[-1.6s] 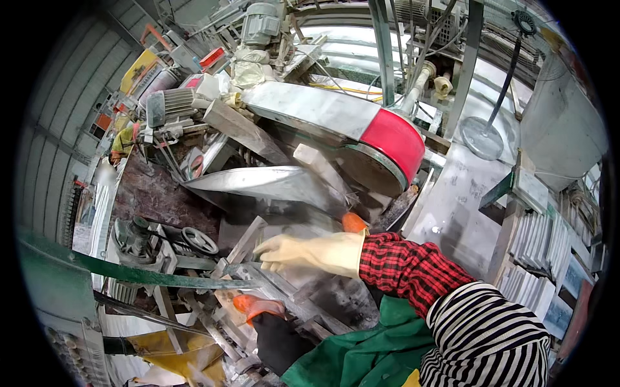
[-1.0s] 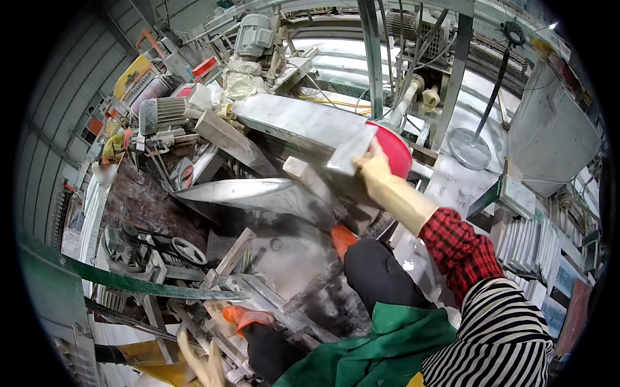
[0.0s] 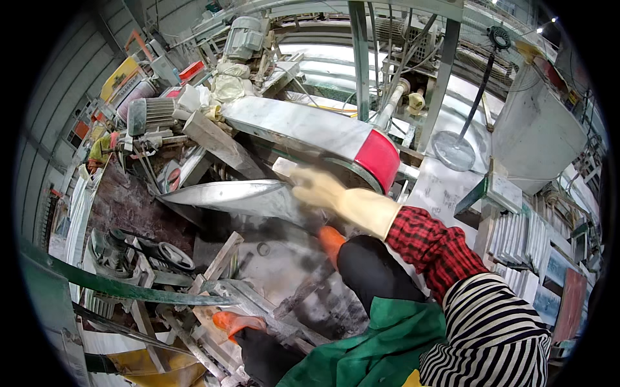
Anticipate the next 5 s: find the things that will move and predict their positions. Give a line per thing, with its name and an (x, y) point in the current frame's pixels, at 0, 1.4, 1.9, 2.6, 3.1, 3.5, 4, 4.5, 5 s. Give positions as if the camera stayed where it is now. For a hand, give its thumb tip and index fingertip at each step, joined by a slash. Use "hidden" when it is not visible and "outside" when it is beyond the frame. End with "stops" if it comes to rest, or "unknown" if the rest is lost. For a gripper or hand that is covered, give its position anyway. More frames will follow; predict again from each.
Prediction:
small white marble tile: hidden outside outside outside outside outside outside (250, 262) (271, 282)
left hand: outside outside outside outside outside outside outside (282, 274)/(233, 261) (268, 298)/(265, 279)
right hand: (300, 193)/(292, 175) (305, 267)/(288, 263) (307, 266)/(289, 264) (304, 269)/(285, 267) (305, 268)/(286, 265) (305, 271)/(287, 267) (289, 279)/(273, 274) (262, 272)/(244, 241) (252, 249)/(259, 253)

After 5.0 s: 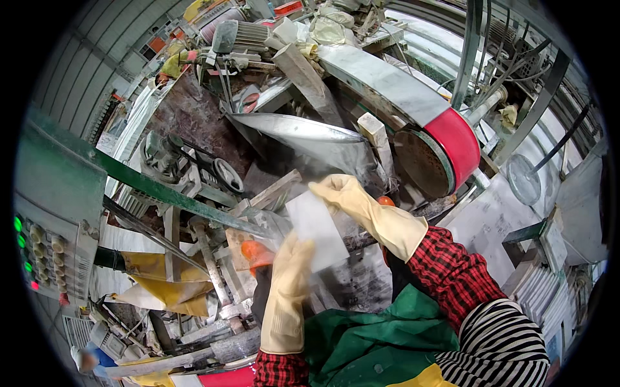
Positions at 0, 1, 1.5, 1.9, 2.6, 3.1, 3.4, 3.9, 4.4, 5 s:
small white marble tile: (317, 229) (346, 142) (439, 117) (437, 116) hidden hidden hidden hidden hidden hidden
small white marble tile: hidden hidden hidden hidden (193, 382) (195, 380) (197, 380) (200, 381) (207, 376) (254, 206)
left hand: (308, 243)/(312, 224) (239, 258)/(218, 240) (209, 356)/(194, 357) (212, 356)/(200, 357) (202, 362)/(192, 368) (205, 364)/(196, 368) (206, 364)/(196, 368) (207, 365)/(199, 372) (214, 368)/(202, 372) (283, 229)/(259, 199)
right hand: (311, 190)/(315, 196) (352, 158)/(355, 137) (438, 129)/(443, 119) (435, 130)/(441, 130) (359, 215)/(353, 206) (362, 215)/(352, 204) (364, 214)/(355, 203) (362, 214)/(350, 205) (359, 216)/(347, 207) (317, 201)/(307, 193)

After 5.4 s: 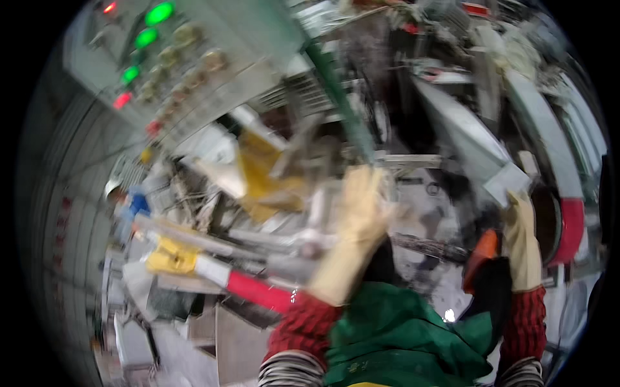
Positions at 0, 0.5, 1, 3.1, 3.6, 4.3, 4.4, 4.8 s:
small white marble tile: (507, 184) (570, 214) (571, 205) hidden hidden hidden hidden hidden
small white marble tile: hidden hidden hidden hidden (225, 275) (229, 276) (233, 271) (431, 162)
left hand: (396, 207)/(385, 177) (244, 268)/(230, 262) (242, 270)/(230, 266) (240, 269)/(232, 265) (247, 269)/(234, 265) (246, 275)/(227, 264) (248, 273)/(229, 260) (443, 207)/(449, 164)
right hand: (510, 190)/(511, 177) (567, 218)/(576, 213) (565, 209)/(566, 213) (461, 210)/(457, 210) (473, 227)/(468, 214) (472, 228)/(467, 211) (470, 224)/(466, 208) (468, 194)/(461, 176)

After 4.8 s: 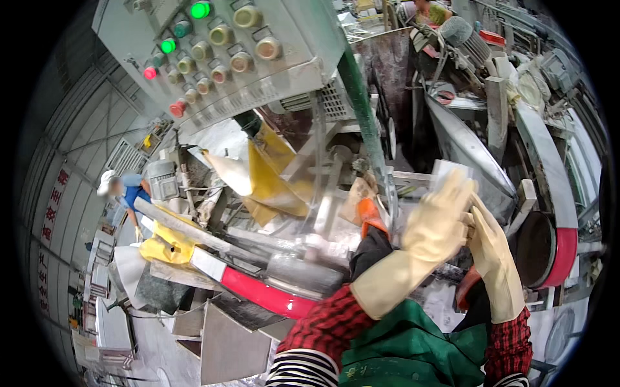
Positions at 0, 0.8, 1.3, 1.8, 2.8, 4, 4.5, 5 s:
small white marble tile: (449, 180) (567, 242) (566, 234) (567, 229) hidden hidden hidden hidden
small white marble tile: hidden hidden hidden hidden (214, 264) (223, 272) (232, 274) (332, 231)
left hand: (455, 222)/(465, 184) (244, 264)/(232, 257) (245, 264)/(232, 261) (247, 265)/(234, 261) (236, 264)/(228, 262) (247, 267)/(233, 263) (248, 269)/(236, 265) (244, 260)/(232, 249)
right hand: (477, 213)/(470, 197) (562, 248)/(570, 242) (559, 241)/(562, 245) (479, 217)/(478, 209) (474, 253)/(469, 239) (473, 257)/(468, 240) (471, 255)/(466, 240) (451, 255)/(450, 247)

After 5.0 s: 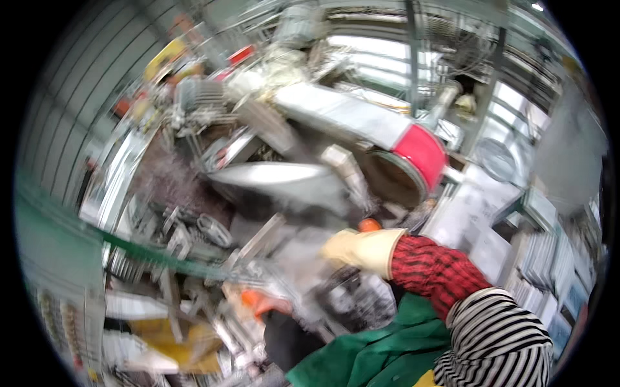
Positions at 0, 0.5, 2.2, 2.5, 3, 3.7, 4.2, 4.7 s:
small white marble tile: (232, 354) (251, 230) (403, 135) hidden hidden hidden hidden hidden
left hand: outside (278, 267)/(254, 236) outside outside outside stops
right hand: (336, 265)/(330, 259) (269, 254)/(267, 225) (349, 237)/(347, 239) (356, 247)/(346, 240) (354, 247)/(341, 241) (348, 249)/(337, 243) (344, 251)/(330, 244) (341, 252)/(327, 243)

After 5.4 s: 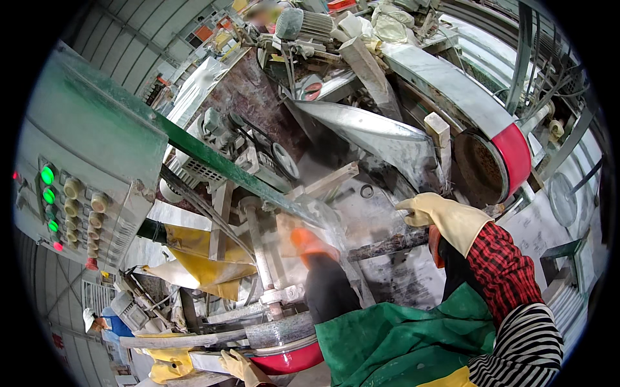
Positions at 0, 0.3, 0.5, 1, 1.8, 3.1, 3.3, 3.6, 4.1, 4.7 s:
small white marble tile: (221, 364) (239, 346) (260, 324) (375, 181) (377, 236) (471, 128) (500, 128) (498, 126) (500, 127) (495, 127)
left hand: (231, 349)/(222, 351) (230, 346)/(216, 346) (224, 339)/(207, 336) (389, 221)/(370, 181) (358, 230)/(369, 225) (236, 268)/(225, 257) (223, 325)/(209, 320) (230, 349)/(218, 350) (230, 347)/(218, 348) (227, 352)/(216, 352)
right hand: (407, 221)/(394, 208) (398, 223)/(389, 210) (397, 224)/(384, 211) (367, 208)/(364, 179) (380, 214)/(386, 223) (465, 144)/(471, 129) (492, 140)/(498, 131) (494, 140)/(496, 134) (441, 158)/(439, 151) (509, 130)/(520, 126)

